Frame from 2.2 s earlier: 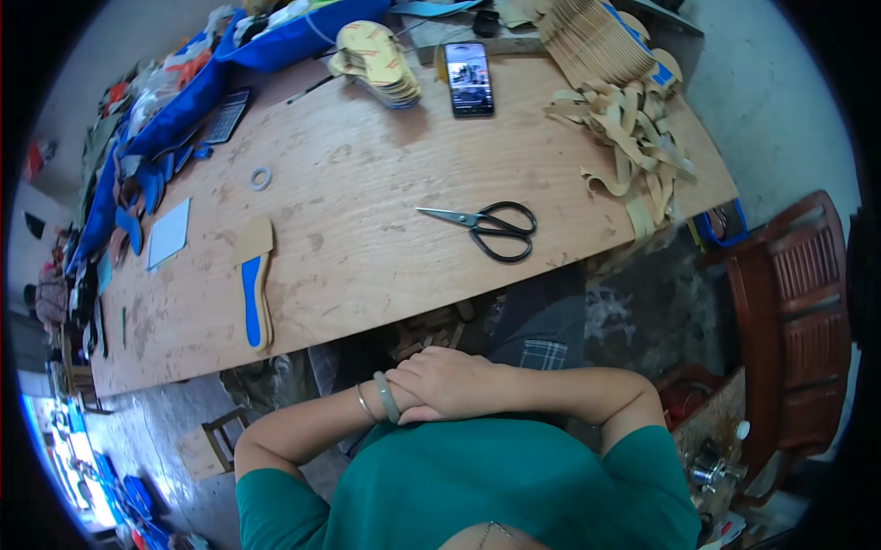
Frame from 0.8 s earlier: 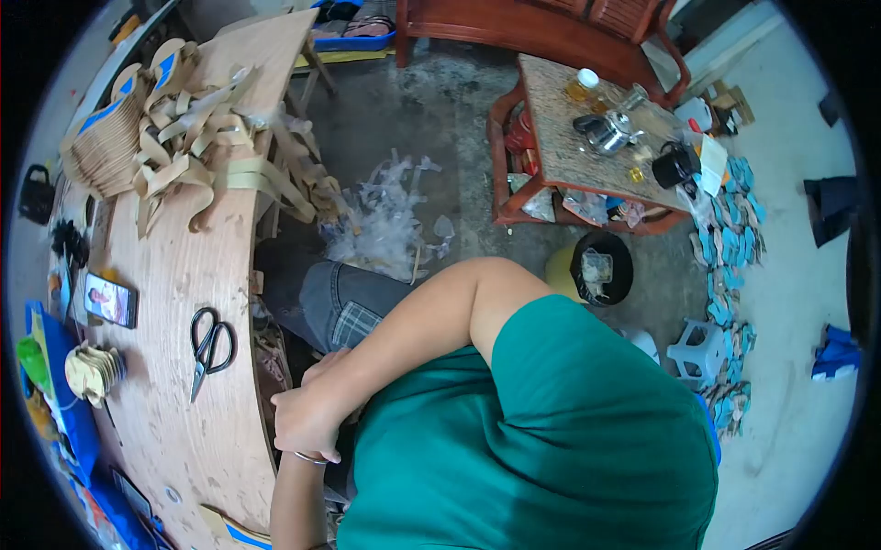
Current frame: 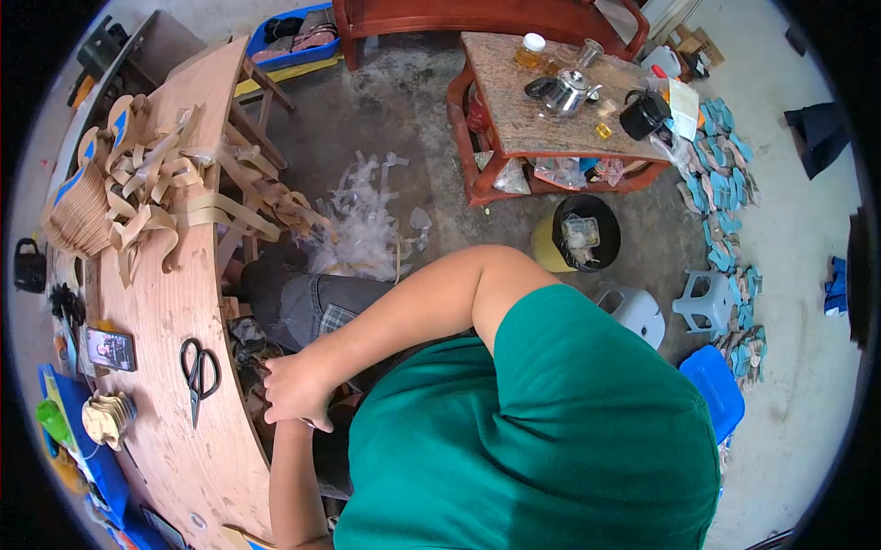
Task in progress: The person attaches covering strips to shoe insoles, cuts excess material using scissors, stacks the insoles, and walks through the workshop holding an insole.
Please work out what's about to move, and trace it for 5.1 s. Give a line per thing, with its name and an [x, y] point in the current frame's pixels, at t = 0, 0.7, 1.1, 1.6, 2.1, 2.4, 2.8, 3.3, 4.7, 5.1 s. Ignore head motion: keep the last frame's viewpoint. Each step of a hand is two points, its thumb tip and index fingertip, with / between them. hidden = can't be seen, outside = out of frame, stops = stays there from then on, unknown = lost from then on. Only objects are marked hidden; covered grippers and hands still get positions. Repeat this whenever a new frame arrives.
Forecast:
tangled bunch of tan strips: [162, 192] [162, 192] [162, 192] [162, 192] [162, 192] [162, 192] [162, 192] [147, 196] [151, 209] [177, 212]
long tan covering strip: hidden hidden hidden hidden hidden hidden hidden hidden [137, 346] [151, 402]
left hand: [359, 366]/[359, 329] [359, 372]/[362, 339] [357, 372]/[362, 340] [352, 375]/[345, 346] [330, 412]/[307, 385] [332, 418]/[310, 392] [336, 433]/[321, 408] [274, 469]/[269, 454] [150, 380]/[148, 372] [171, 465]/[174, 450]
right hand: [323, 424]/[288, 415] [335, 433]/[286, 434] [327, 444]/[290, 438] [327, 439]/[292, 435] [340, 455]/[275, 462] [345, 473]/[281, 487] [303, 471]/[251, 473] [130, 235]/[131, 223] [141, 220]/[136, 223] [140, 154]/[142, 153]

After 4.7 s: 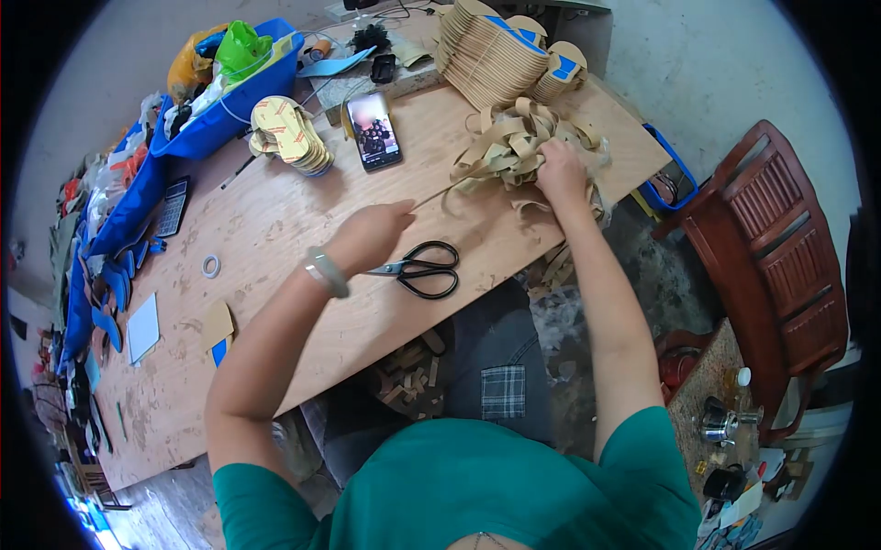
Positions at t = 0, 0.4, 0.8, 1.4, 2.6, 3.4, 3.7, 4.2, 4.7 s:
tangled bunch of tan strips: [530, 148] [526, 171] [546, 186] [518, 202] [462, 237] [434, 249] [434, 257] [455, 267] [521, 200]
long tan covering strip: [438, 195] [387, 230] [324, 242] [323, 293] [356, 283] [347, 335] [335, 325] [378, 362] [353, 356]
left hand: [409, 222]/[409, 212] [319, 266]/[334, 264] [245, 293]/[260, 284] [258, 333]/[266, 317] [247, 317]/[241, 283] [293, 304]/[315, 289] [316, 320]/[339, 310] [324, 339]/[350, 342] [264, 361]/[278, 367]
right hand: [543, 159]/[538, 154] [586, 130]/[585, 129] [594, 116]/[590, 115] [556, 171]/[539, 148] [446, 279]/[441, 260] [404, 341]/[397, 319] [360, 316]/[352, 300] [441, 152]/[430, 146] [602, 76]/[588, 70]

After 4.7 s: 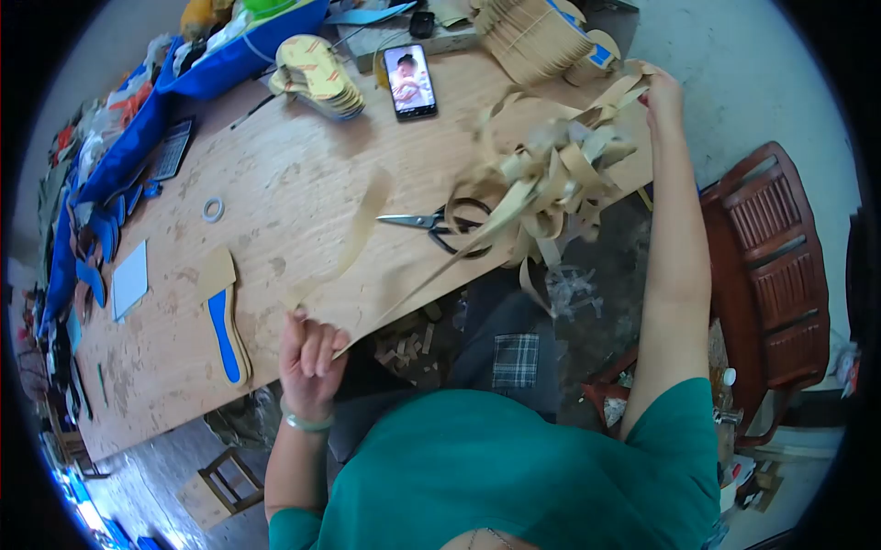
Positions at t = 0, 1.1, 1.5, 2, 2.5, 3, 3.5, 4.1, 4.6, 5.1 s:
tangled bunch of tan strips: [553, 172] [539, 207] [557, 205] [590, 147] [621, 89] [591, 146] [591, 146] [596, 144] [583, 102] [574, 118]
long tan covering strip: [392, 309] [351, 297] [342, 307] [388, 246] [444, 179] [439, 221] [456, 216] [413, 250] [393, 267] [338, 268]
left hand: [284, 312]/[304, 318] [183, 305]/[188, 286] [123, 375]/[123, 356] unknown
right hand: [648, 70]/[636, 62] [570, 201]/[579, 138] [573, 241]/[581, 194] unknown

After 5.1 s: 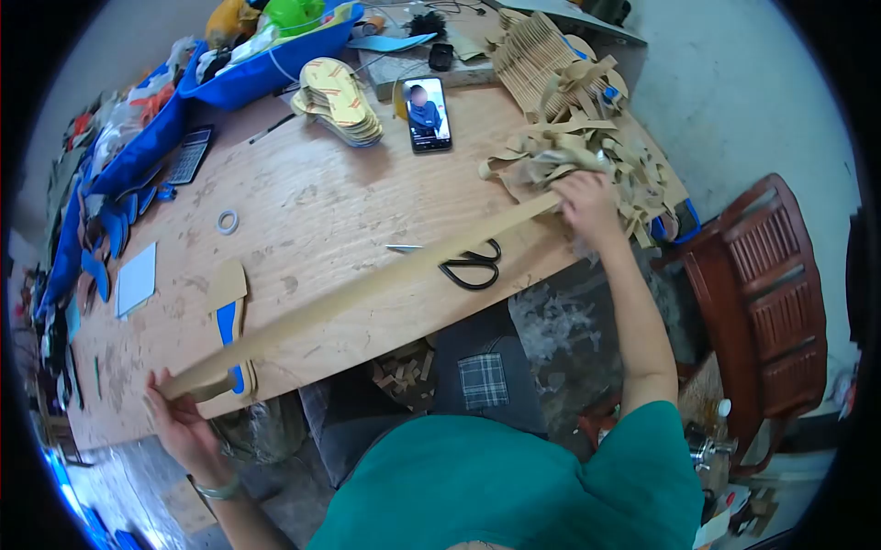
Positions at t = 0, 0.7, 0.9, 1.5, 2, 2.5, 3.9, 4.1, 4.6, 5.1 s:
tangled bunch of tan strips: [581, 158] [571, 163] [562, 164] [574, 172] [606, 159] [611, 177] [589, 181] stops
long tan covering strip: [351, 291] [335, 278] [349, 276] [335, 285] [359, 170] [263, 268] [417, 393] [413, 401] [399, 478] [349, 428]
left hand: [146, 394]/[147, 370] [157, 369]/[158, 379] [250, 305]/[251, 300] [502, 201]/[493, 196] [358, 177]/[358, 168] [257, 217]/[257, 215] [221, 484]/[219, 481] [197, 475]/[195, 475] [363, 528]/[357, 525] [167, 429]/[171, 429]
right hand: [563, 204]/[554, 185] [552, 209]/[551, 193] [561, 181]/[562, 175] [593, 194]/[595, 196] [693, 130]/[691, 132] [666, 113]/[662, 114] [715, 288]/[710, 300] [669, 319]/[669, 325] [408, 507]/[381, 480] [558, 424]/[544, 417]

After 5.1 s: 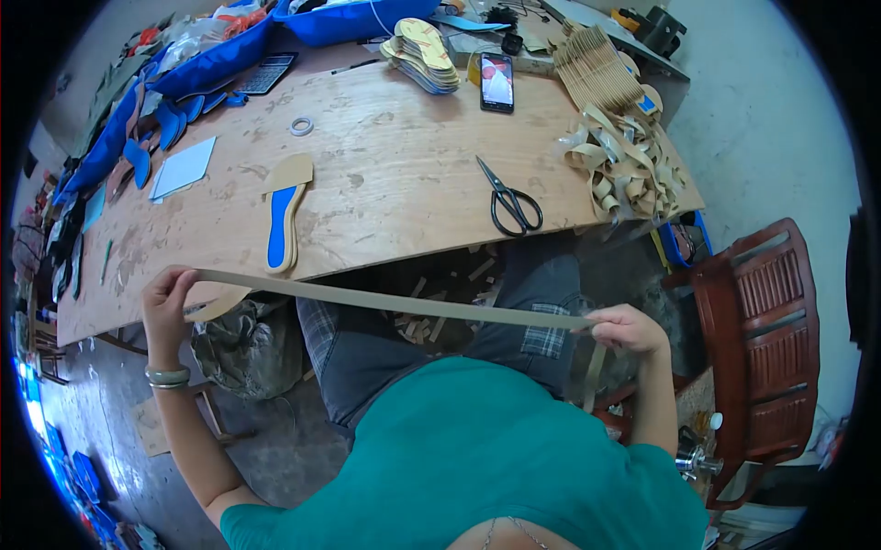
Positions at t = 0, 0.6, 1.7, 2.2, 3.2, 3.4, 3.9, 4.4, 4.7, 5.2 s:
long tan covering strip: [392, 304] [439, 242] [479, 205] [467, 215] [474, 113] [471, 108] [469, 111] [437, 159] [418, 197] [420, 202]
left hand: [188, 274]/[193, 276] [425, 247]/[415, 254] [471, 198]/[482, 196] [467, 212]/[468, 211] [444, 108]/[438, 101] [445, 104]/[439, 92] [409, 102]/[428, 95] [411, 133]/[414, 139] [400, 147]/[407, 150] [411, 156]/[415, 148]
right hand: [590, 334]/[575, 331] [444, 262]/[426, 224] [485, 201]/[474, 195] [477, 194]/[466, 194] [470, 125]/[470, 109] [466, 124]/[468, 106] [488, 109]/[498, 89] [435, 86]/[466, 62] [424, 87]/[465, 61] [423, 64]/[426, 54]

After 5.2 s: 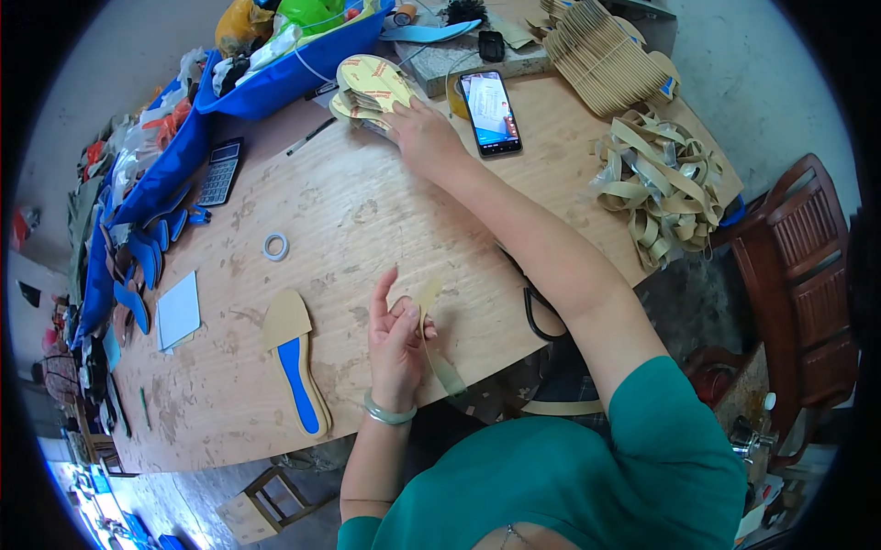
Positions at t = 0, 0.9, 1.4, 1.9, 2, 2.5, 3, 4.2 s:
long tan covering strip: [443, 368] [452, 352] [544, 411] [537, 418] [536, 418] [548, 404] [540, 386] [532, 383]
tan and blue insole with yellow backing: [381, 85] [475, 391] [523, 438] [524, 446] [524, 442] [517, 431] [486, 412] [492, 406]
left hand: [415, 308]/[415, 288] [473, 404]/[465, 365] [518, 475]/[532, 442] [520, 476]/[543, 441] [522, 476]/[544, 442] [521, 467]/[532, 427] [483, 437]/[487, 398] [504, 418]/[505, 389]
right hand: [387, 133]/[386, 113] [517, 397]/[502, 381] [555, 379]/[527, 366] [555, 395]/[517, 380] [554, 393]/[518, 377] [558, 376]/[534, 367] [548, 369]/[540, 363] [540, 378]/[536, 376]

